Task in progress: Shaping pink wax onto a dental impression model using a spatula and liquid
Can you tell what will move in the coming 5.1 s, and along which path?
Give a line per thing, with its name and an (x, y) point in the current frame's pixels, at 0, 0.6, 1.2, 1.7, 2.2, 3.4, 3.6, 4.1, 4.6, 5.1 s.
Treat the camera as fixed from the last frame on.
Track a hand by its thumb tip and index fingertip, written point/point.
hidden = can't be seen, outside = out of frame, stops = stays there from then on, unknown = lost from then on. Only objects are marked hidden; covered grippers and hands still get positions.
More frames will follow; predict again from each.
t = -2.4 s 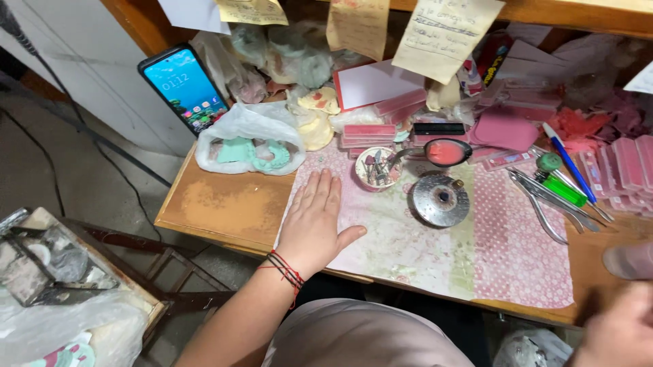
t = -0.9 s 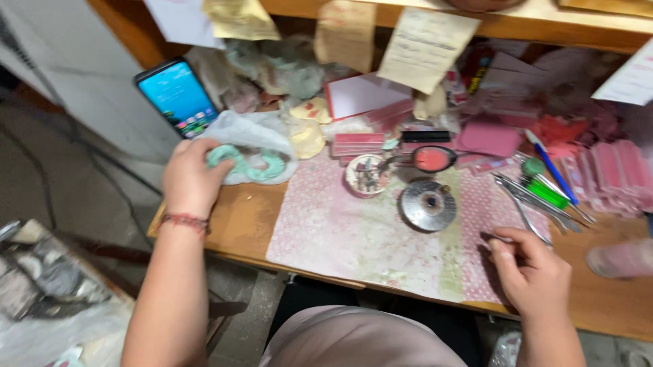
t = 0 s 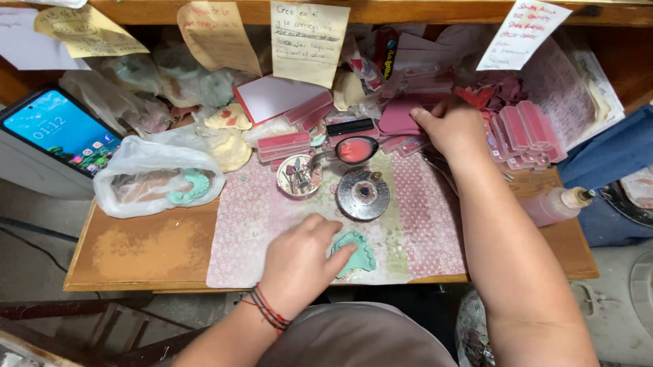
pink wax sheet: (405, 114) (419, 108) (390, 215) (387, 185) (384, 182) (370, 205) (391, 182) (368, 199) (346, 192) (356, 199)
left hand: (349, 245)/(337, 230) (310, 203)/(328, 135) (316, 200)/(321, 135) (330, 190)/(325, 192) (334, 196)/(328, 212) (340, 198)/(349, 195) (336, 195)/(336, 184) (326, 182)/(315, 180) (326, 184)/(326, 203) (333, 191)/(332, 205)
right hand: (411, 110)/(434, 126) (450, 95)/(451, 96) (415, 198)/(424, 194) (418, 183)/(425, 179) (407, 184)/(415, 182) (399, 199)/(391, 192) (406, 189)/(413, 181) (392, 198)/(401, 192) (385, 201)/(395, 194) (392, 199)/(398, 197)

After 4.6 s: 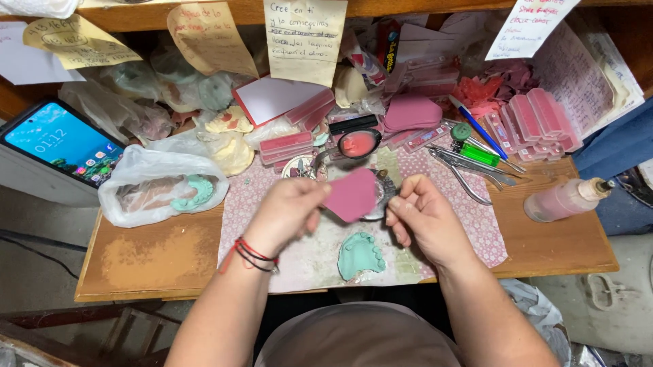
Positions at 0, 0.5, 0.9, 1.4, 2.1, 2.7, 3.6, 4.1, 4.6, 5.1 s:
pink wax sheet: (351, 195) (362, 202) (385, 188) (379, 189) (350, 191) (373, 202) (371, 204) (348, 200) (370, 210) (405, 173)
left hand: (330, 187)/(331, 207) (337, 194)/(337, 209) (352, 208)/(351, 206) (337, 191)/(320, 195) (332, 193)/(331, 210) (349, 201)/(347, 202) (336, 189)/(325, 194) (329, 191)/(330, 207) (347, 203)/(345, 206) (345, 201)/(337, 198)
right hand: (391, 202)/(401, 195) (399, 200)/(405, 197) (410, 195)/(414, 180) (408, 193)/(414, 186) (404, 192)/(412, 190) (408, 195)/(398, 191) (398, 201)/(407, 189) (401, 196)/(409, 191) (408, 195)/(404, 195) (421, 186)/(432, 179)

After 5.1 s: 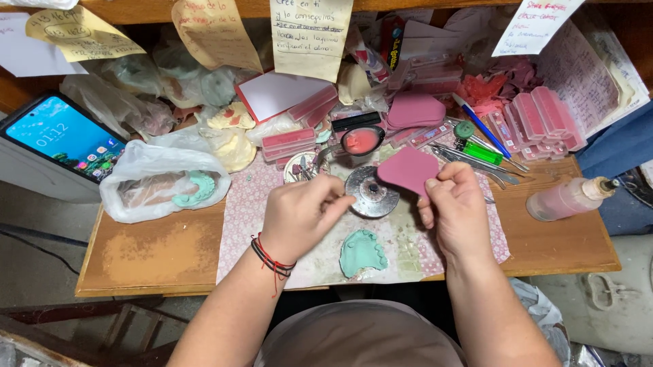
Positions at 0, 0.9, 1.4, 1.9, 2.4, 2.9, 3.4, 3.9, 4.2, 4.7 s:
pink wax sheet: (409, 170) (368, 198) (358, 188) (383, 208) (400, 183) (370, 213) (354, 198) (378, 198) (402, 175) (373, 197)
left hand: (349, 198)/(341, 195) (346, 200)/(347, 213) (338, 192)/(340, 205) (353, 198)/(364, 189) (336, 186)/(335, 178) (346, 197)/(350, 209) (332, 188)/(336, 200) (353, 204)/(358, 200) (344, 195)/(328, 192) (340, 188)/(321, 190)
right hand: (425, 183)/(436, 176) (393, 203)/(403, 195) (415, 186)/(420, 189) (404, 197)/(406, 181) (417, 187)/(424, 178) (391, 206)/(399, 194) (406, 195)/(413, 188) (414, 197)/(408, 189) (422, 186)/(434, 180) (401, 202)/(411, 194)

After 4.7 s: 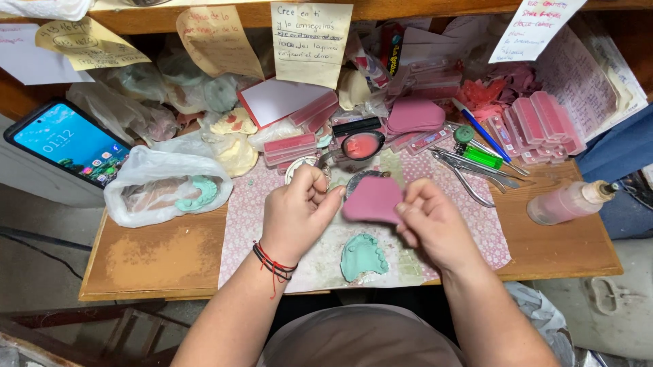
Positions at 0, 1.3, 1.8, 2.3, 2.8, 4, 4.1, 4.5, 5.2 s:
pink wax sheet: (373, 201) (380, 192) (396, 188) (377, 203) (371, 216) (385, 198) (399, 183) (396, 182) (357, 198)
left hand: (340, 191)/(322, 194) (349, 200)/(351, 198) (341, 195)/(337, 191) (340, 193)/(332, 190) (346, 202)/(348, 217) (351, 206)/(359, 195) (347, 203)/(351, 188) (339, 193)/(329, 188) (334, 192)/(338, 206)
right hand: (401, 205)/(411, 198) (421, 194)/(405, 189) (418, 192)/(427, 181) (405, 201)/(414, 190) (394, 213)/(401, 201) (409, 202)/(417, 189) (419, 192)/(430, 183) (417, 194)/(426, 187) (397, 203)/(405, 198)

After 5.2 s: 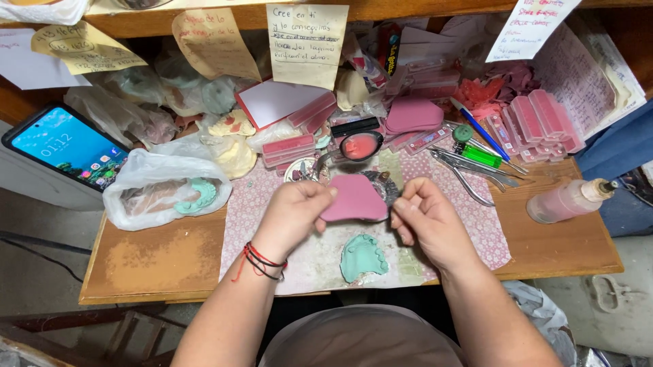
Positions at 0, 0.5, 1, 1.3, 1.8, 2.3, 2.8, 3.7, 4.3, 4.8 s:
pink wax sheet: (355, 199) (357, 199) (378, 218) (386, 196) (369, 211) (366, 214) (349, 198) (391, 184) (368, 202) (362, 201)
left hand: (332, 194)/(337, 207) (336, 195)/(339, 207) (350, 205)/(358, 196) (342, 197)/(340, 185) (339, 194)/(336, 184) (342, 199)/(343, 211) (328, 188)/(332, 199) (344, 200)/(332, 199) (337, 193)/(323, 194) (340, 199)/(343, 214)
right hand: (395, 204)/(404, 198) (411, 191)/(417, 193) (403, 206)/(402, 191) (409, 195)/(416, 187) (396, 205)/(403, 196) (391, 209)/(401, 199) (403, 198)/(412, 194) (413, 195)/(424, 187) (395, 207)/(403, 198) (394, 206)/(404, 199)

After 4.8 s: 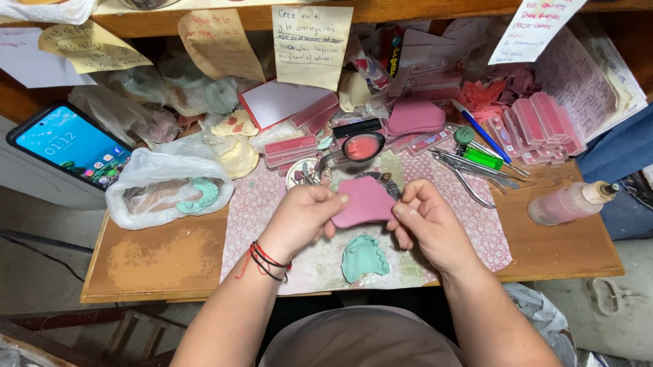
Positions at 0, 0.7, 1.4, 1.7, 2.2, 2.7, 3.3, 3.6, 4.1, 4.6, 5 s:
pink wax sheet: (363, 202) (375, 205) (378, 205) (396, 189) (375, 208) (363, 211) (371, 199) (374, 198) (371, 202) (367, 200) (368, 214)
left hand: (342, 199)/(344, 214) (350, 205)/(353, 212) (342, 194)/(344, 183) (338, 192)/(339, 182) (345, 195)/(342, 208) (337, 196)/(340, 208) (342, 198)/(345, 196) (345, 205)/(353, 202) (332, 191)/(324, 191) (369, 220)/(333, 210) (325, 181)/(320, 196)
right hand: (396, 207)/(405, 200) (414, 194)/(414, 195) (406, 200)/(415, 191) (419, 193)/(428, 186) (401, 207)/(410, 199) (405, 200)/(413, 193) (415, 198)/(413, 193) (405, 205)/(410, 193) (405, 205)/(416, 197) (398, 215)/(408, 210) (400, 219)/(410, 210)

